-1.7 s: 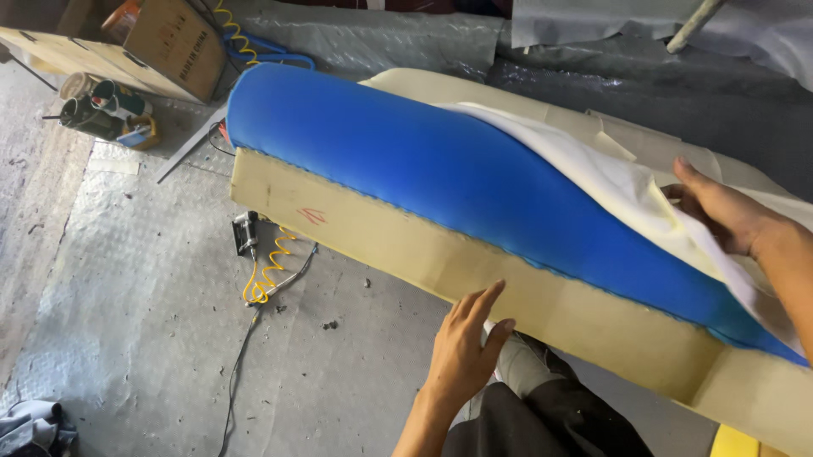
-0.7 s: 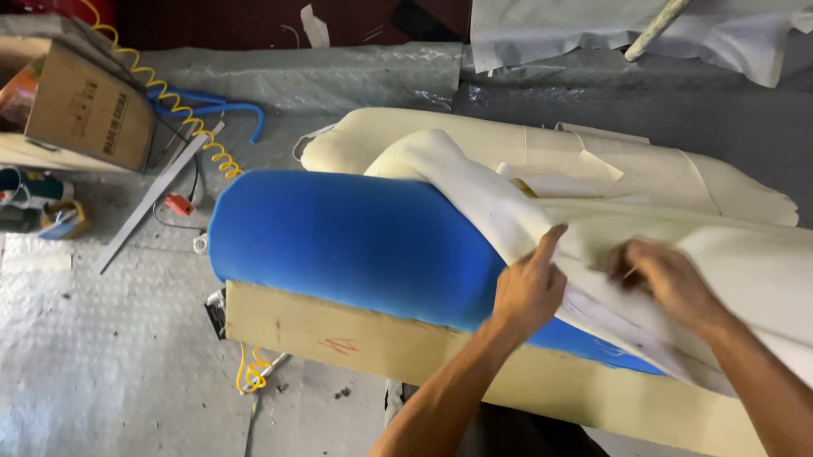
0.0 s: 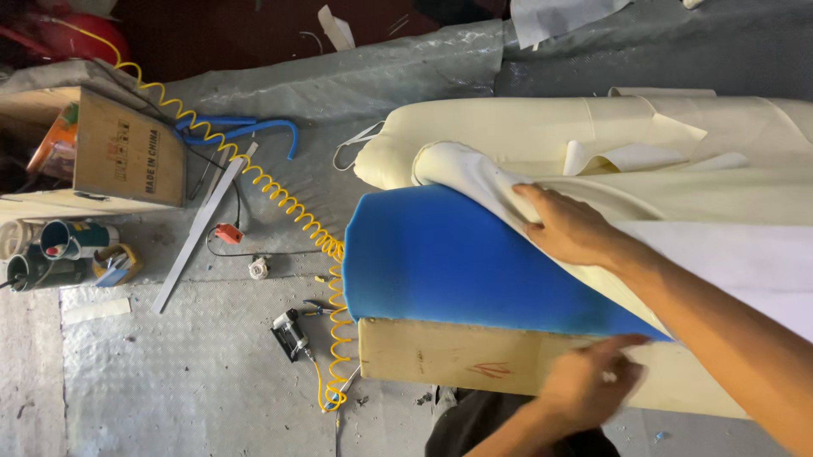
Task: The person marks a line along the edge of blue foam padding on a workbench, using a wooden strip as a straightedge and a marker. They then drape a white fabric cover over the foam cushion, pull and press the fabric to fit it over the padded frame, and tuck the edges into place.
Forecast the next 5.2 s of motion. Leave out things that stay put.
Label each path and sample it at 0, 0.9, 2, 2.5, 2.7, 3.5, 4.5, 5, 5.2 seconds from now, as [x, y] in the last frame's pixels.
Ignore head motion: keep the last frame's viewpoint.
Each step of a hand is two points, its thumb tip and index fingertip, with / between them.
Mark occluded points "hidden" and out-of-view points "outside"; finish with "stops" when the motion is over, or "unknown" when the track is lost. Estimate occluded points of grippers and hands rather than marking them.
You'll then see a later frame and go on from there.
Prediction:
cream-white fabric cover: [648, 241] [591, 220] [509, 202] [514, 211] [482, 205] [456, 233] [490, 229] [496, 248] [491, 232]
left hand: [633, 370]/[637, 339] [504, 185]/[507, 181] [408, 175]/[414, 167] [441, 154]/[444, 185] [415, 183]/[418, 198] [364, 280]/[357, 261] [382, 275]/[380, 247] [378, 305]/[374, 289] [380, 305]/[369, 278]
right hand: [527, 229]/[519, 189] [539, 220]/[553, 229] [442, 212]/[493, 200] [470, 214]/[521, 206] [455, 226]/[481, 218] [417, 345]/[420, 301] [412, 271]/[409, 235] [407, 299]/[406, 290] [417, 278]/[404, 249]

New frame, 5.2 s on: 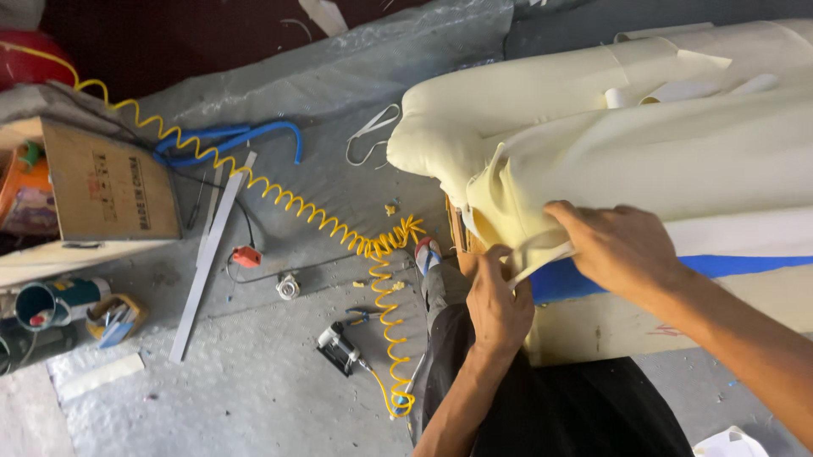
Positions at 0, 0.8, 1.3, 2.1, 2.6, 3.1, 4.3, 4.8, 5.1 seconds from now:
cream-white fabric cover: [673, 171] [650, 168] [655, 168] [651, 212] [649, 210] [732, 209] [747, 198] [686, 199] [656, 226]
left hand: [521, 282]/[505, 255] [600, 301]/[603, 280] [581, 245]/[577, 238] [478, 308]/[494, 309] [498, 299]/[492, 302] [477, 296]/[470, 288] [462, 291]/[458, 289] [466, 221]/[473, 229] [480, 194]/[463, 204]
right hand: [579, 241]/[555, 213] [578, 250]/[550, 225] [586, 284]/[566, 271] [574, 344]/[549, 311] [584, 354]/[552, 325] [781, 324]/[745, 296] outside [594, 197]/[571, 171] [573, 174]/[558, 174]

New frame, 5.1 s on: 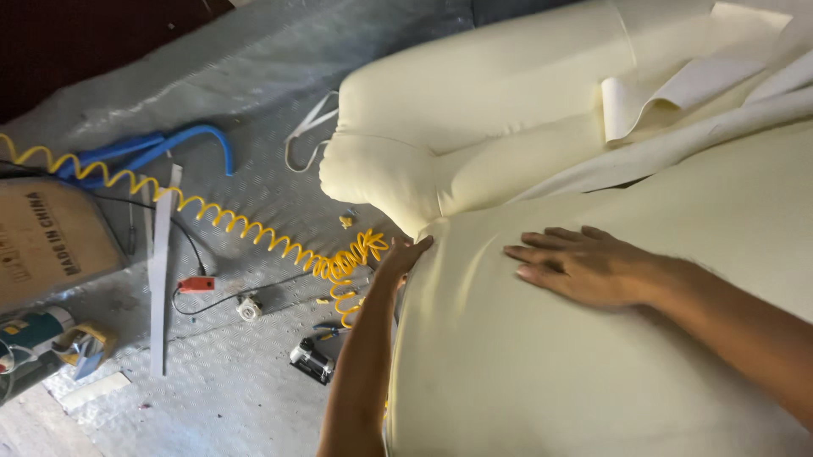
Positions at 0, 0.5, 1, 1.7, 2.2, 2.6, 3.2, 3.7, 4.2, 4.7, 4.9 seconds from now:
cream-white fabric cover: [635, 317] [608, 326] [592, 288] [593, 310] [611, 278] [721, 306] outside outside outside outside outside
left hand: [431, 233]/[416, 237] [415, 254]/[408, 249] [429, 236]/[415, 238] [418, 250]/[405, 250] [418, 247]/[410, 242] [422, 235]/[434, 225] [712, 408]/[762, 371] outside outside outside outside
right hand: [525, 276]/[512, 249] [482, 175]/[475, 159] [463, 245]/[465, 236] [468, 140]/[470, 126] [614, 260]/[601, 246] outside outside outside outside outside unknown

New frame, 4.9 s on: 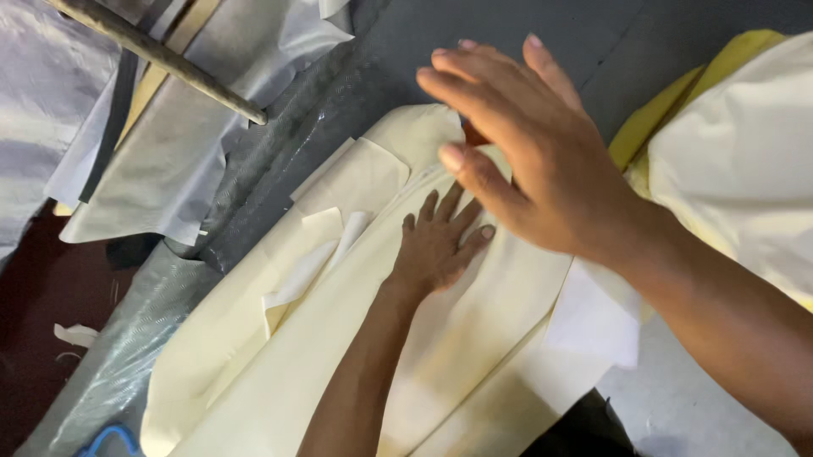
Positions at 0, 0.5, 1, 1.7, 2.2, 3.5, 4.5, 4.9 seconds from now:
cream-white fabric cover: [394, 349] [387, 328] [386, 291] [409, 262] [443, 283] [457, 298] [453, 292] [444, 276]
left hand: [493, 236]/[481, 200] [507, 231]/[502, 188] [535, 225]/[536, 182] [519, 190]/[523, 187] [457, 205]/[466, 203] [484, 193]/[486, 201] [450, 209]/[445, 207] [454, 215]/[444, 209]
right hand: [485, 179]/[473, 117] [554, 199]/[540, 220] [577, 228]/[572, 211] [553, 214]/[566, 219] [558, 237]/[564, 238] [512, 216]/[521, 216] [514, 216]/[523, 212] [452, 226]/[458, 236]

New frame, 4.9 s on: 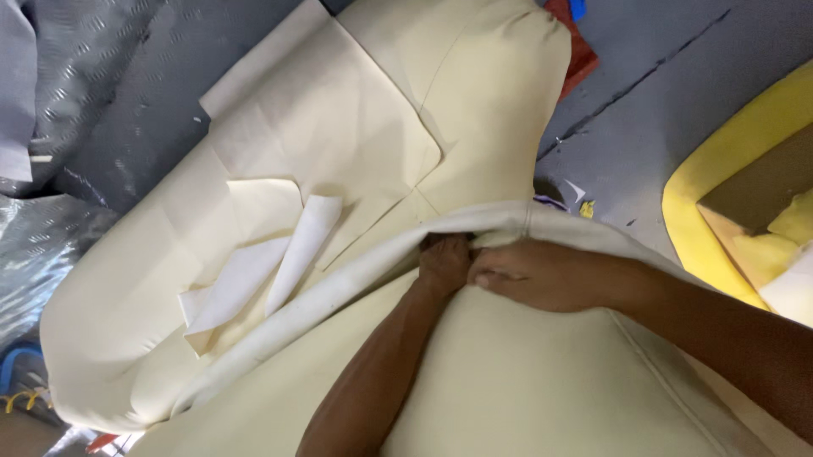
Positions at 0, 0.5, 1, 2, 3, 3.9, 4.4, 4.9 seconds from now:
cream-white fabric cover: [470, 368] [448, 338] [448, 351] [497, 397] outside outside outside outside
left hand: [496, 237]/[479, 215] [441, 178]/[427, 165] [475, 271]/[471, 258] [548, 247]/[537, 227] outside outside outside outside
right hand: [499, 287]/[500, 288] [473, 220]/[467, 212] [483, 233]/[479, 229] [550, 284]/[525, 273] outside outside outside/[400, 451] outside

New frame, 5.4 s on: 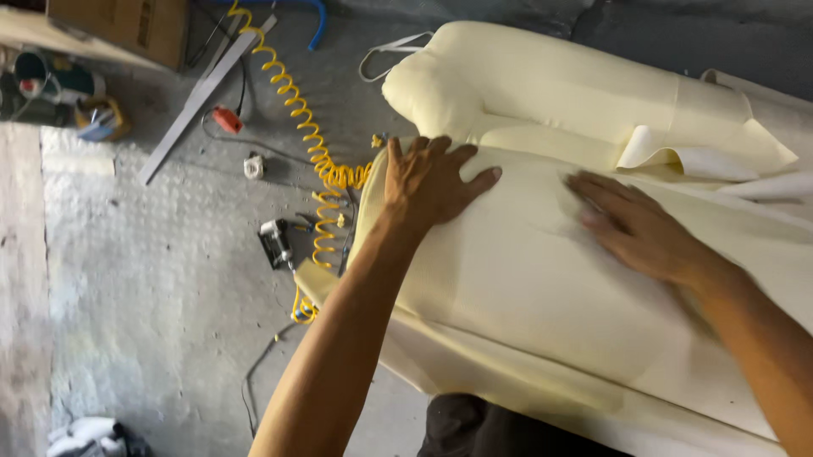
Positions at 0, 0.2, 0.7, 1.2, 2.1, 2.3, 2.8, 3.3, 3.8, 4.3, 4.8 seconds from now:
cream-white fabric cover: [584, 292] [608, 288] [635, 298] [597, 276] [557, 266] [559, 260] [557, 234] [555, 216] [571, 164] [569, 248] [568, 259]
left hand: [495, 178]/[471, 151] [495, 181]/[469, 157] [483, 171]/[460, 157] [506, 192]/[489, 186] [508, 205]/[502, 203] [509, 205]/[503, 203] [499, 204]/[491, 205] [461, 177]/[462, 175] [530, 122]/[547, 98] [517, 212]/[511, 221] [515, 209]/[509, 220]
right hand: [587, 214]/[581, 174] [690, 248]/[692, 200] [585, 210]/[579, 185] [545, 204]/[543, 200] [544, 206]/[555, 199] [546, 211]/[553, 206] [549, 174]/[555, 182] [540, 155]/[547, 156] [590, 144]/[598, 107] [558, 231]/[545, 235] [595, 241]/[589, 249]

